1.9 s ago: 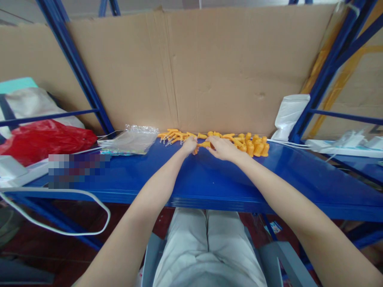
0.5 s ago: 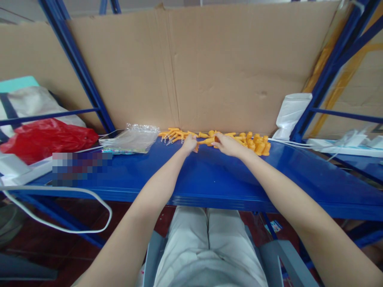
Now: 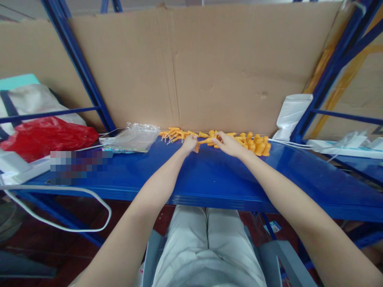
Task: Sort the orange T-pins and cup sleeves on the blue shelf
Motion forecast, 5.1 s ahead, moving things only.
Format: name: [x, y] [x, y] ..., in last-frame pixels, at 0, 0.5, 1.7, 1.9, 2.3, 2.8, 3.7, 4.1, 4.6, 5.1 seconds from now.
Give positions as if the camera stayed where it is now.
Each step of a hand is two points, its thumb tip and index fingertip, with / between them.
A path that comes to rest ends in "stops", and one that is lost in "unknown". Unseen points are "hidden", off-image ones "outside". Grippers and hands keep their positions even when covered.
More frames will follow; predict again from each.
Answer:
orange cup sleeve: [211, 140] [213, 140] [230, 134] [230, 133] [230, 137] [233, 141] hidden hidden hidden hidden
left hand: [196, 136]/[199, 139] [196, 136]/[200, 139] [195, 136]/[198, 139] [195, 136]/[198, 139] [195, 136]/[198, 139] [195, 136]/[198, 139] [196, 137]/[198, 139] [206, 142]/[202, 145] [204, 139]/[202, 143] [204, 131]/[204, 139]
right hand: [212, 139]/[213, 138] [217, 142]/[213, 137] [228, 138]/[229, 132] [228, 138]/[227, 130] [228, 143]/[227, 136] [232, 145]/[231, 148] [238, 144]/[235, 141] [221, 143]/[217, 144] [211, 148]/[204, 148] [209, 146]/[201, 141]

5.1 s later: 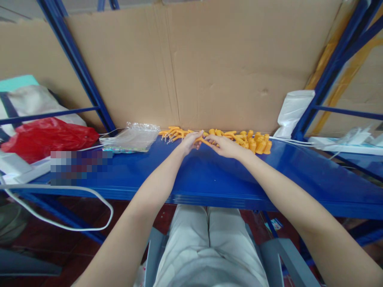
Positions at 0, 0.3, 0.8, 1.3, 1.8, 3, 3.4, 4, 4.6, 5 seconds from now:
orange T-pin with metal screw: [203, 140] [207, 139] [220, 131] [218, 133] [203, 127] [184, 132] [190, 134] hidden hidden hidden
left hand: [204, 130]/[204, 138] [202, 132]/[205, 137] [214, 144]/[212, 147] [217, 149]/[215, 148] [204, 138]/[202, 138] [189, 139]/[189, 134] [195, 142]/[196, 134] [201, 143]/[202, 141] [204, 142]/[207, 138] [203, 138]/[207, 133]
right hand: [210, 145]/[202, 140] [209, 149]/[199, 149] [218, 139]/[213, 135] [220, 140]/[214, 136] [221, 138]/[217, 135] [222, 140]/[219, 138] [228, 138]/[223, 139] [232, 140]/[227, 141] stops

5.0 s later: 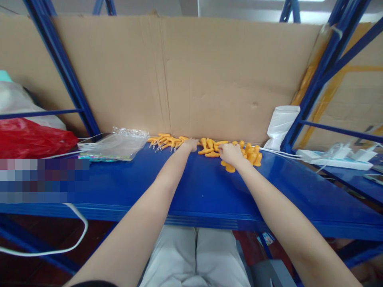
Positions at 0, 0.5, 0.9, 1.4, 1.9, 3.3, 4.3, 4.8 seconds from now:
orange T-pin with metal screw: hidden hidden [189, 134] [209, 142] [213, 144] [206, 134] [192, 143] [190, 144]
orange cup sleeve: [196, 144] [198, 145] [194, 140] [204, 134] [204, 137] [201, 148] [207, 146] [208, 146]
left hand: [195, 147]/[199, 142] [197, 149]/[198, 148] [188, 135]/[192, 134] [207, 137]/[207, 134] [178, 152]/[180, 154] [205, 154]/[201, 151] [192, 143]/[189, 141] [189, 143]/[188, 142]
right hand: [222, 150]/[219, 152] [221, 150]/[217, 151] [217, 150]/[215, 152] [209, 143]/[207, 140] [212, 144]/[211, 145] [203, 147]/[203, 143] [208, 143]/[209, 148] [207, 146]/[209, 145]

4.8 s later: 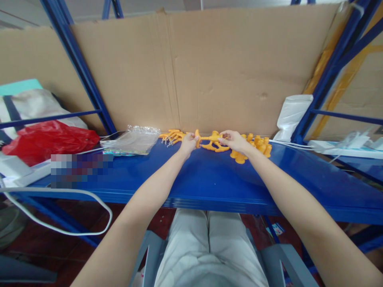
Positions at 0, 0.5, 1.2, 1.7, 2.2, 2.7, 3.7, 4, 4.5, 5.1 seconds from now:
orange T-pin with metal screw: [199, 138] [200, 138] [199, 135] [201, 138] [195, 138] [192, 136] [192, 136] [192, 136] [192, 135] [195, 137]
orange cup sleeve: [217, 139] [218, 135] [218, 137] [220, 137] [227, 134] [230, 131] [232, 136] [232, 136] hidden hidden
left hand: [198, 137]/[197, 136] [199, 136]/[201, 137] [197, 133]/[196, 134] [201, 135]/[202, 137] [193, 135]/[195, 136] stops
right hand: [215, 139]/[217, 138] [224, 138]/[218, 132] [215, 136]/[219, 137] [225, 139]/[220, 135] [232, 137]/[228, 131] [228, 135]/[226, 127] [226, 136]/[224, 137] [228, 133]/[226, 135] [223, 150]/[222, 149] [219, 143]/[216, 142]

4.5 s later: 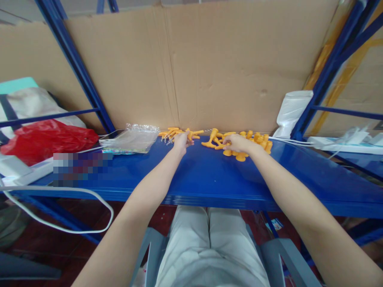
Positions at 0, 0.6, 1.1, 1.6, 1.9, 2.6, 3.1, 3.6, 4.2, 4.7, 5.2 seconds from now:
orange T-pin with metal screw: [191, 133] [195, 134] [204, 139] [219, 130] [219, 131] [190, 133] [191, 134] stops
left hand: [189, 131]/[191, 131] [191, 131]/[193, 132] [201, 133]/[201, 137] [212, 140]/[209, 143] [218, 148]/[215, 149] [190, 143]/[191, 144] [189, 143]/[191, 141] [197, 147]/[200, 148] [198, 147]/[201, 147] [197, 146]/[199, 145] [194, 146]/[200, 143]
right hand: [223, 147]/[222, 146] [219, 141]/[216, 140] [205, 148]/[198, 146] [214, 141]/[210, 138] [215, 141]/[210, 138] [217, 144]/[212, 141] [217, 144]/[212, 143] [216, 144]/[212, 144] [220, 142]/[215, 144] [208, 144]/[206, 143] [203, 146]/[200, 143]

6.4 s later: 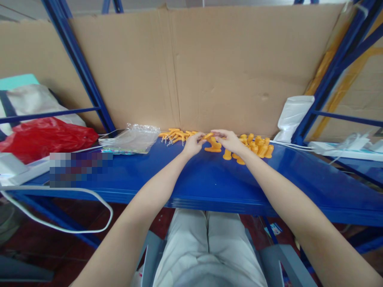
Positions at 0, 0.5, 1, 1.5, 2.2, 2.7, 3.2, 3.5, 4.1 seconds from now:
orange T-pin with metal screw: [203, 139] [201, 131] [199, 133] [199, 132] [199, 131] [199, 131] [205, 136] stops
orange cup sleeve: [211, 136] [219, 132] [217, 133] [218, 131] [218, 131] [219, 131] [222, 133] [223, 134] [222, 140]
left hand: [205, 141]/[207, 138] [205, 133]/[198, 132] [203, 131]/[197, 132] [203, 130]/[197, 133] [201, 130]/[197, 131] [203, 129]/[197, 131] [209, 132]/[205, 136] [208, 134]/[206, 137] [211, 133]/[207, 133]
right hand: [215, 137]/[208, 131] [222, 126]/[223, 133] [219, 133]/[222, 131] [224, 136]/[218, 128] [219, 128]/[223, 131] [221, 128]/[225, 130] [226, 126]/[230, 132] [227, 126]/[230, 133] [215, 146]/[223, 148]

